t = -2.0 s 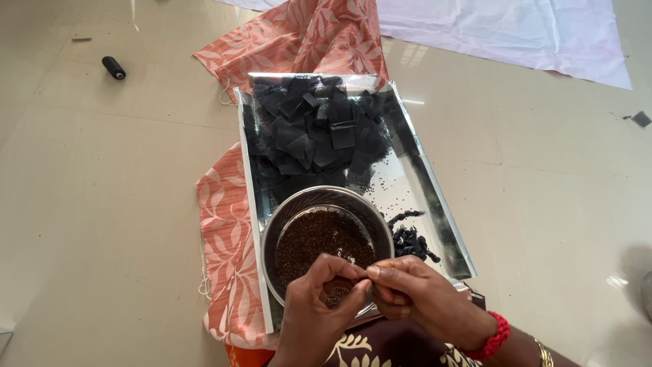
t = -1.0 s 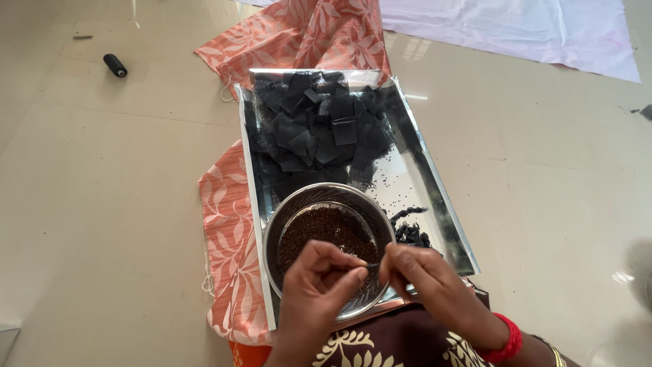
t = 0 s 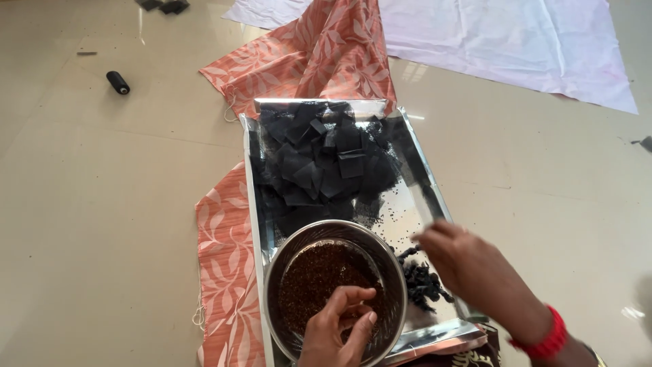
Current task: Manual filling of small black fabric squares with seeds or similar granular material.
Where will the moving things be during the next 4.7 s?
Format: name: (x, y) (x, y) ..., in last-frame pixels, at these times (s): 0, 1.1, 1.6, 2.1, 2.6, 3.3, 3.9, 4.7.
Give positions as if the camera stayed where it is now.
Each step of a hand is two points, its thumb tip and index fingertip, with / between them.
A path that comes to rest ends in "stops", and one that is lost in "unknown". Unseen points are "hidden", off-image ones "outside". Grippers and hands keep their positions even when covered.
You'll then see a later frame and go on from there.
small black fabric square: hidden (357, 258) (347, 275) (326, 277) (332, 294) (344, 295) stops
left hand: (371, 315)/(370, 295) (348, 271)/(347, 258) (326, 266)/(332, 269) (316, 270)/(322, 274) (315, 280)/(324, 271) (340, 290)/(349, 278) (340, 292)/(349, 280) (334, 290)/(343, 278)
right hand: (421, 264)/(412, 250) (382, 264)/(375, 250) (371, 283)/(366, 277) (386, 253)/(381, 241) (371, 335)/(355, 327) (360, 294)/(348, 284) (361, 292)/(349, 281) (385, 297)/(375, 287)

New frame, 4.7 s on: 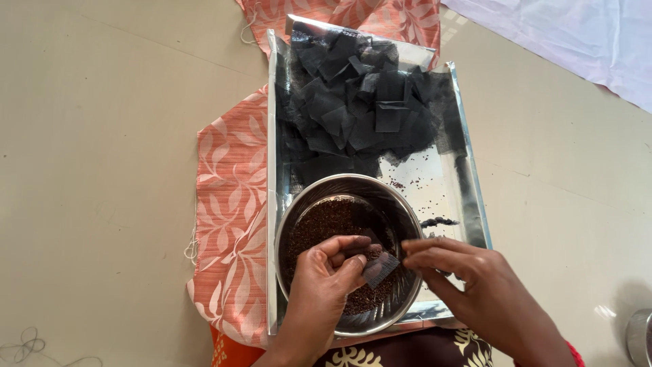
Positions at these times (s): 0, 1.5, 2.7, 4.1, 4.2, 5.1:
small black fabric square: (374, 263) (373, 253) (381, 263) (373, 262) (374, 261) (387, 255)
left hand: (362, 253)/(373, 242) (363, 246)/(366, 232) (357, 257)/(364, 255) (359, 258)/(363, 255) (360, 259)/(365, 256) (377, 257)/(380, 247)
right hand: (419, 270)/(407, 257) (388, 260)/(385, 242) (386, 283)/(378, 242) (393, 274)/(391, 260) (394, 271)/(394, 259) (406, 268)/(400, 253)

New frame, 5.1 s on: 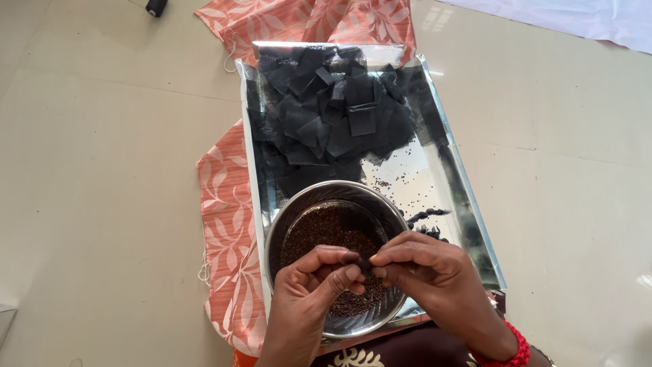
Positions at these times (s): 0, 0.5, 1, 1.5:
small black fabric square: (364, 265) (371, 264) (377, 265) (378, 278)
left hand: (352, 269)/(356, 258) (364, 272)/(362, 261) (366, 273)/(378, 261) (368, 276)/(374, 265)

